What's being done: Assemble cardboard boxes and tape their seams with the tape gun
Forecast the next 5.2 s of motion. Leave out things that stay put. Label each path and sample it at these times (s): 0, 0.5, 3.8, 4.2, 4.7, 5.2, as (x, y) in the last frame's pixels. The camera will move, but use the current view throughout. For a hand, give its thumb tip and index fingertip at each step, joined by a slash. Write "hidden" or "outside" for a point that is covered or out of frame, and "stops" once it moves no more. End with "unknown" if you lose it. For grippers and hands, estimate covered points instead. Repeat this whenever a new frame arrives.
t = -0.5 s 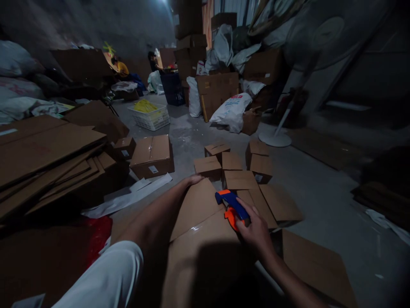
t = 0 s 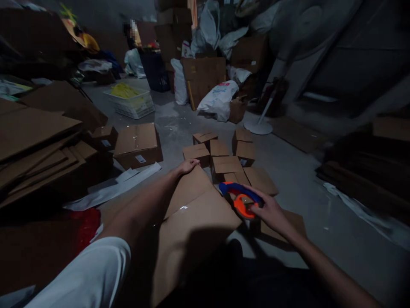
large brown cardboard box: (189, 227) (183, 226) (157, 208) (166, 206) (173, 199) (171, 198)
blue and orange tape gun: (242, 198) (277, 246) (166, 232) (144, 246) (144, 241) (176, 252)
right hand: (253, 210)/(246, 188) (295, 263)/(274, 229) (178, 241)/(177, 224) (169, 249)/(145, 237) (166, 246)/(142, 233) (198, 259)/(175, 244)

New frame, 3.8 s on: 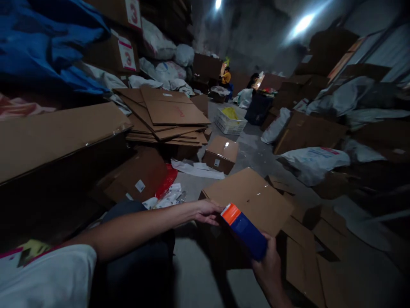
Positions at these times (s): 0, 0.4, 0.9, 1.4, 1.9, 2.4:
blue and orange tape gun: (244, 231) (224, 225) (225, 222) (252, 254) outside outside
right hand: (252, 248)/(258, 235) (237, 245)/(233, 220) (236, 240)/(231, 216) (270, 280)/(260, 248) outside/(293, 302) outside/(290, 301)

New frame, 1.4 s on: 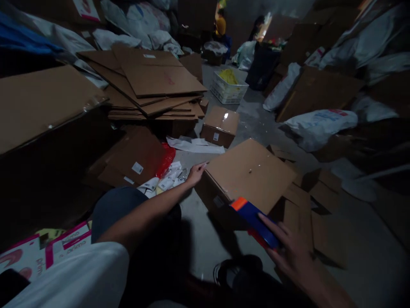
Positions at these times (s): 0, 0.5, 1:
blue and orange tape gun: (255, 222) (285, 262) (284, 263)
left hand: (206, 165)/(209, 162) (206, 165)/(208, 162) (256, 233)/(264, 222)
right hand: (271, 241)/(263, 216) (307, 287)/(291, 256) (308, 292)/(288, 255)

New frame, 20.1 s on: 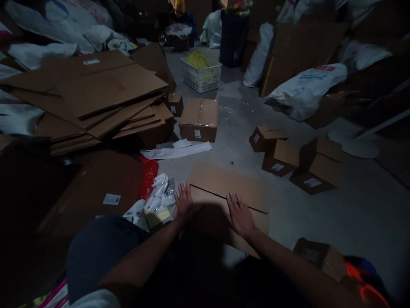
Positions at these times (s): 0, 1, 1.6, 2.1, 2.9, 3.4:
large brown cardboard box: (225, 205) (223, 205) (227, 215) (229, 214) (230, 214) hidden
blue and orange tape gun: (365, 281) (382, 297) (231, 191) (230, 198) (219, 195) (211, 195)
left hand: (203, 202)/(188, 185) (203, 202)/(200, 186) (205, 209)/(202, 189) (210, 187)/(212, 196) (188, 179)/(183, 181) unknown
right hand: (226, 202)/(228, 191) (383, 302)/outside (240, 202)/(239, 185) (235, 205)/(234, 192) (230, 205)/(221, 194) (223, 199)/(211, 191)

